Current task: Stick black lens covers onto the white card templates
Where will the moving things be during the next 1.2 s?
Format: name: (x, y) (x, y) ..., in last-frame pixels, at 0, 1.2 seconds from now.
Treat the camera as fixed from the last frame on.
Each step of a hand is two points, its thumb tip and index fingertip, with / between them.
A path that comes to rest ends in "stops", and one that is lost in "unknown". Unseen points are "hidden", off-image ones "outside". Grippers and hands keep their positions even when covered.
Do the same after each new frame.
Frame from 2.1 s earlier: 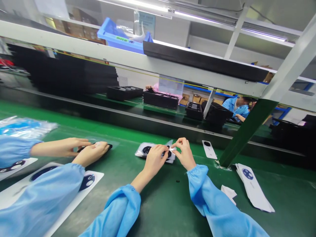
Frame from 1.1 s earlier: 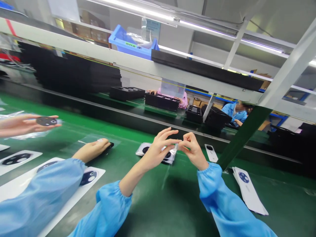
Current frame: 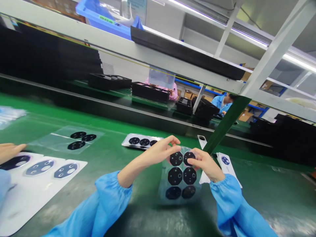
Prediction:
right hand: (187, 160)/(189, 158) (178, 149)/(177, 152)

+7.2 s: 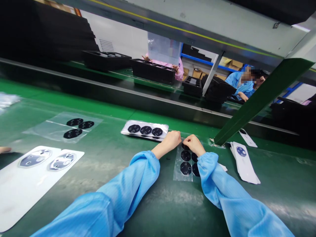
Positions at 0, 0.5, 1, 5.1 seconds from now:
clear sheet of six black lens covers: (188, 162) (187, 158) (187, 157) (187, 155)
right hand: (181, 140)/(181, 137) (183, 142)/(184, 141) (194, 152)/(189, 152) (244, 154)/(248, 152)

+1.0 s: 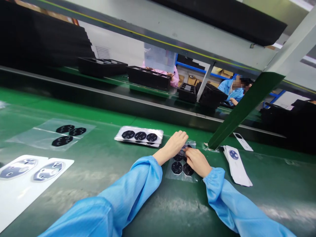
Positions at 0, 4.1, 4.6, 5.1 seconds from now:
white phone-shaped card: (238, 165) (239, 163) (237, 162) (245, 188)
right hand: (189, 157)/(184, 157) (237, 157)/(240, 155) (236, 156)/(240, 154) (233, 178)/(248, 166)

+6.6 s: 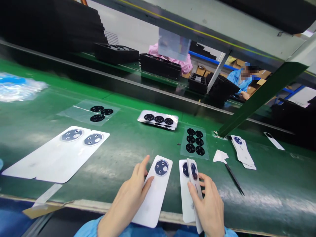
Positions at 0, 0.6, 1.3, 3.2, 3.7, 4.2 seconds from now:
white phone-shaped card: (153, 192) (144, 188) (141, 185) stops
white phone-shaped card: (186, 192) (187, 191) (171, 188) (164, 185) stops
white phone-shaped card: hidden (205, 193) (185, 185) stops
white phone-shaped card: (197, 193) (214, 192) (229, 194) (206, 192) stops
left hand: (149, 174)/(148, 157) (178, 220)/(189, 205) (162, 214)/(174, 201) (188, 224)/(190, 206) (192, 221)/(190, 206) (198, 218)/(199, 208)
right hand: (192, 182)/(197, 176) (207, 183)/(216, 176) (220, 194)/(222, 184) unknown

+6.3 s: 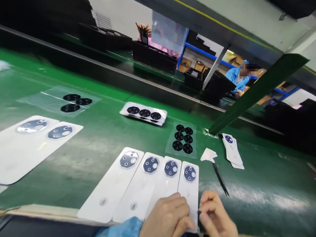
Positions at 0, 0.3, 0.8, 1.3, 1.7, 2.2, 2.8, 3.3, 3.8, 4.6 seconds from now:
small black piece: (199, 212) (193, 179) (191, 177) (191, 174) (195, 181) (193, 173) (210, 178) (209, 177) (192, 174) (189, 166)
left hand: (196, 223)/(186, 230) (189, 207)/(192, 195) (188, 208)/(190, 200) (187, 205)/(191, 197) (185, 205)/(191, 196) (185, 205)/(191, 196) (183, 202)/(190, 196) (185, 204)/(191, 196) stops
right hand: (203, 209)/(201, 214) (199, 181)/(195, 182) (193, 179)/(191, 181) (196, 178)/(191, 178) (200, 181)/(197, 183) (197, 174)/(196, 176) (216, 176)/(210, 184) (211, 174)/(208, 178) (194, 176)/(192, 173) (194, 165)/(192, 169)

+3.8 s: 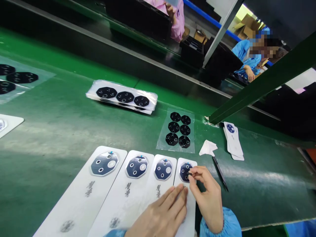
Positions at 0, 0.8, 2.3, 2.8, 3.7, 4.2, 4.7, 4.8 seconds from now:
small black piece: (190, 174) (187, 164) (196, 183) (222, 179) (234, 175) (237, 178) (234, 177) (233, 177)
left hand: (183, 213)/(188, 199) (183, 213)/(187, 201) (187, 187)/(192, 189) (183, 196)/(185, 194) (197, 155)/(203, 160) (198, 157)/(200, 162) (190, 162)/(194, 168) (189, 168)/(189, 176)
right hand: (193, 176)/(190, 174) (192, 164)/(190, 168) (201, 177)/(195, 179) (224, 178)/(222, 182) (237, 174)/(233, 173) (240, 175)/(235, 175) (236, 175)/(232, 176) (236, 175)/(232, 176)

